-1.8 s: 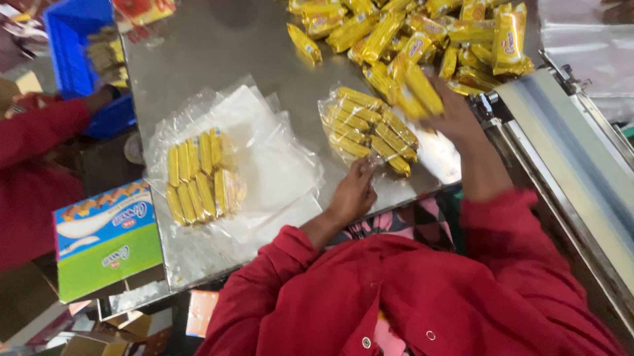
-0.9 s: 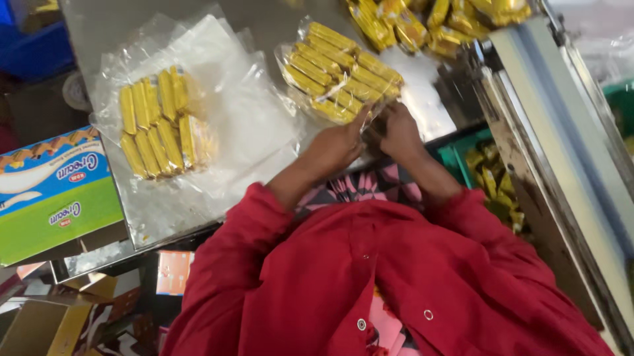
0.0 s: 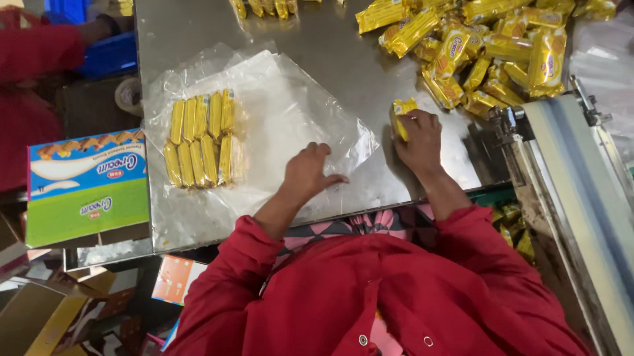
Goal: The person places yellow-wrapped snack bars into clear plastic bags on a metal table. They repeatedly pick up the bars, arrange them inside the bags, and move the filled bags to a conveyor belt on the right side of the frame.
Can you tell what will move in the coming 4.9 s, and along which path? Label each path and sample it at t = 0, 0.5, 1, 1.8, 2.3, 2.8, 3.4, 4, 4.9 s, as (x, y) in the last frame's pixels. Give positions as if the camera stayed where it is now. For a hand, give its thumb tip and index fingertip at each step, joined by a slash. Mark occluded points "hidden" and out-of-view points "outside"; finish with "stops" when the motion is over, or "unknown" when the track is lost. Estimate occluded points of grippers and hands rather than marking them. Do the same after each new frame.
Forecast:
clear plastic bag: (317, 129) (330, 127) (337, 121) (329, 122) (312, 128) (318, 111) (332, 109) (349, 112) (344, 113)
bunch of yellow snack bars: (403, 117) (407, 127) (442, 76) (436, 128) (363, 126) (355, 126) (361, 113) (374, 96) (374, 96)
left hand: (345, 176)/(325, 157) (355, 169)/(354, 167) (364, 174)/(354, 168) (350, 165)/(348, 163) (319, 141)/(324, 134) (336, 154)/(336, 124) (339, 168)/(346, 148) (349, 168)/(362, 142) (344, 169)/(350, 164)
right hand: (393, 134)/(397, 116) (395, 150)/(407, 123) (441, 59)/(460, 60) (424, 147)/(457, 113) (351, 157)/(373, 124) (350, 158)/(363, 129) (365, 149)/(371, 148) (441, 80)/(456, 71) (452, 86)/(464, 52)

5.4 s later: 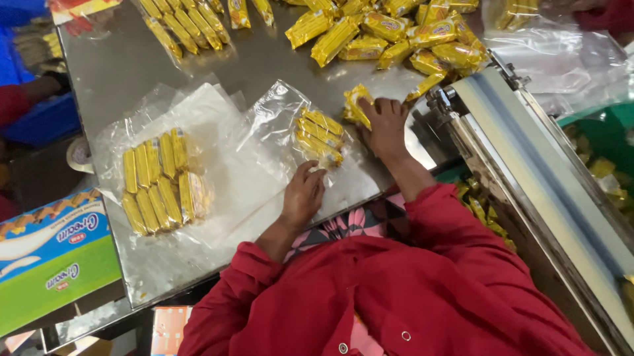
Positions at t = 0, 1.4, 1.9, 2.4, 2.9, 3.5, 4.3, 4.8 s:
clear plastic bag: (300, 133) (303, 134) (312, 133) (315, 137) (320, 136) (308, 136) (303, 139) (315, 132)
bunch of yellow snack bars: (319, 136) (319, 136) (319, 136) (319, 136) (319, 136) (319, 136) (319, 136) (331, 111)
pair of yellow snack bars: (358, 105) (285, 136) (285, 136) (285, 136) (285, 136) (285, 136) (285, 136) (301, 137)
bunch of yellow snack bars: hidden hidden (360, 96) (371, 90) (381, 55) (367, 111) (352, 154) (347, 141)
left hand: (322, 182)/(323, 171) (314, 186)/(321, 162) (316, 183)/(326, 160) (317, 185)/(327, 162) (317, 184)/(327, 160) (314, 184)/(320, 160) (330, 187)/(335, 159) (334, 187)/(341, 170)
right hand: (359, 128)/(360, 101) (394, 131)/(392, 102) (366, 106)/(369, 96) (377, 111)/(376, 79) (390, 87)/(385, 57) (370, 139)/(380, 110) (353, 170)/(363, 152) (367, 172)/(369, 143)

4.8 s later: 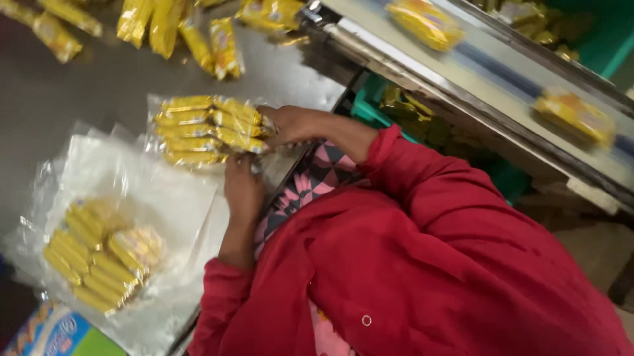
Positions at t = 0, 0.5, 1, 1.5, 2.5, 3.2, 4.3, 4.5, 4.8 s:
clear plastic bag: (213, 132) (222, 132) (217, 133) (212, 131) (100, 107) stops
clear plastic bag: hidden hidden hidden hidden (228, 145) (224, 151) (203, 154) (215, 146) (223, 126)
bunch of yellow snack bars: (185, 117) (191, 118) (191, 118) (173, 118) (72, 86) stops
pair of yellow snack bars: (191, 151) (196, 151) (196, 151) (180, 150) (56, 119) stops
bunch of yellow snack bars: (241, 126) (247, 121) (247, 121) (234, 108) (137, 94) stops
pair of yellow snack bars: hidden hidden (281, 141) (244, 144) (113, 126) stops
bunch of yellow snack bars: hidden hidden hidden hidden (386, 14) (309, 5) (227, 162) (218, 156) (238, 125)
left hand: (259, 175)/(255, 155) (261, 180)/(251, 151) (254, 173)/(233, 151) (277, 178)/(268, 172) (253, 165)/(251, 165) (255, 172)/(253, 170) (230, 181)/(202, 159) (261, 172)/(261, 149) (259, 173)/(254, 153)
right hand: (274, 146)/(264, 114) outside (294, 134)/(281, 119) (275, 151)/(270, 132) (390, 43)/(402, 9) (315, 23)/outside (256, 174)/(240, 144) (258, 171)/(239, 147) (263, 138)/(269, 121)

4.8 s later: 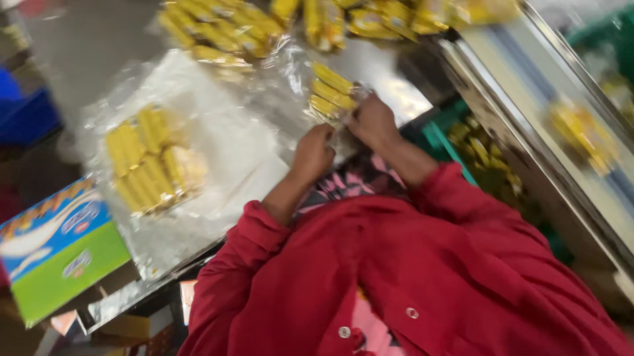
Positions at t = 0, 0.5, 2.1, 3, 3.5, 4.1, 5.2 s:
clear plastic bag: (312, 87) (325, 82) (324, 89) (336, 73) (334, 78) (324, 80) (328, 77)
bunch of yellow snack bars: (332, 91) (333, 57) stops
pair of yellow snack bars: hidden (542, 50) (300, 77) stops
bunch of yellow snack bars: hidden hidden hidden hidden (511, 12) (455, 25) (340, 83)
left hand: (322, 144)/(327, 124) (331, 135)/(323, 111) (322, 142)/(328, 116) (331, 141)/(342, 112) (322, 133)/(327, 102) (315, 134)/(315, 95) (331, 139)/(333, 112)
right hand: (343, 113)/(354, 100) (499, 61)/(521, 29) (442, 79)/(486, 42) outside (507, 44)/(531, 7) (449, 65)/(471, 17) outside

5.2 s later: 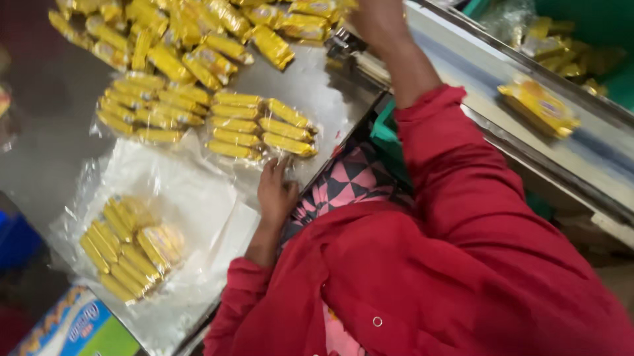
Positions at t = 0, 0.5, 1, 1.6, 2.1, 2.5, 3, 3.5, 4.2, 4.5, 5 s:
clear plastic bag: (263, 133) (242, 135) (227, 138) (132, 108) stops
clear plastic bag: hidden hidden hidden (254, 127) (299, 107) (289, 128) (259, 156) (240, 156) (278, 125) (269, 121) (281, 118)
bunch of yellow snack bars: (236, 112) (236, 112) (205, 123) hidden hidden hidden hidden hidden hidden hidden hidden
pair of yellow snack bars: (234, 144) (234, 144) (200, 144) hidden hidden hidden hidden hidden hidden hidden hidden
bunch of yellow snack bars: (288, 129) (288, 129) (275, 114) hidden hidden hidden hidden hidden hidden hidden hidden
pair of yellow snack bars: hidden (306, 158) (250, 148) hidden hidden hidden hidden hidden hidden hidden hidden
bunch of yellow snack bars: hidden hidden hidden hidden (434, 47) (443, 48) (285, 145) (297, 161) (279, 130) stops
left hand: (293, 181)/(285, 156) (290, 179)/(276, 157) (290, 191)/(279, 180) (301, 179)/(285, 166) (294, 165)/(293, 159) (296, 180)/(290, 182) (281, 173)/(275, 162) (288, 178)/(271, 159) (301, 176)/(296, 154) (298, 169)/(286, 144) (292, 174)/(289, 155)
right hand: (356, 19)/(365, 6) (317, 161)/(318, 139) (276, 152)/(272, 144) (325, 122)/(317, 100) (428, 66)/(433, 34) (455, 79)/(455, 26) (292, 158)/(293, 119) (307, 161)/(298, 138) (307, 150)/(307, 140) unknown

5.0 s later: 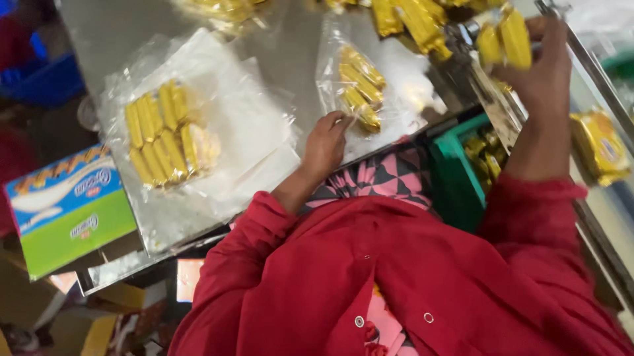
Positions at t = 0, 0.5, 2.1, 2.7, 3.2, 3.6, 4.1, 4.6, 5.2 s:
clear plastic bag: (359, 81) (349, 83) (357, 84) (350, 81) (357, 69) (352, 66) (366, 72) (382, 70) (387, 55)
bunch of yellow snack bars: (362, 87) (350, 73) (349, 70) (349, 70) (353, 42) (368, 33) stops
pair of yellow snack bars: (503, 42) (339, 104) (325, 86) (325, 86) (335, 73) (351, 60) stops
bunch of yellow snack bars: hidden hidden hidden (394, 100) (387, 78) (403, 71) stops
left hand: (339, 139)/(347, 120) (354, 137)/(366, 108) (357, 143)/(365, 111) (382, 146)/(398, 115) (365, 136)/(372, 106) (367, 125)/(369, 97) (373, 122)/(381, 96) (384, 132)/(390, 105) (392, 122)/(398, 98)
right hand: (485, 74)/(512, 34) (369, 121)/(370, 104) unknown

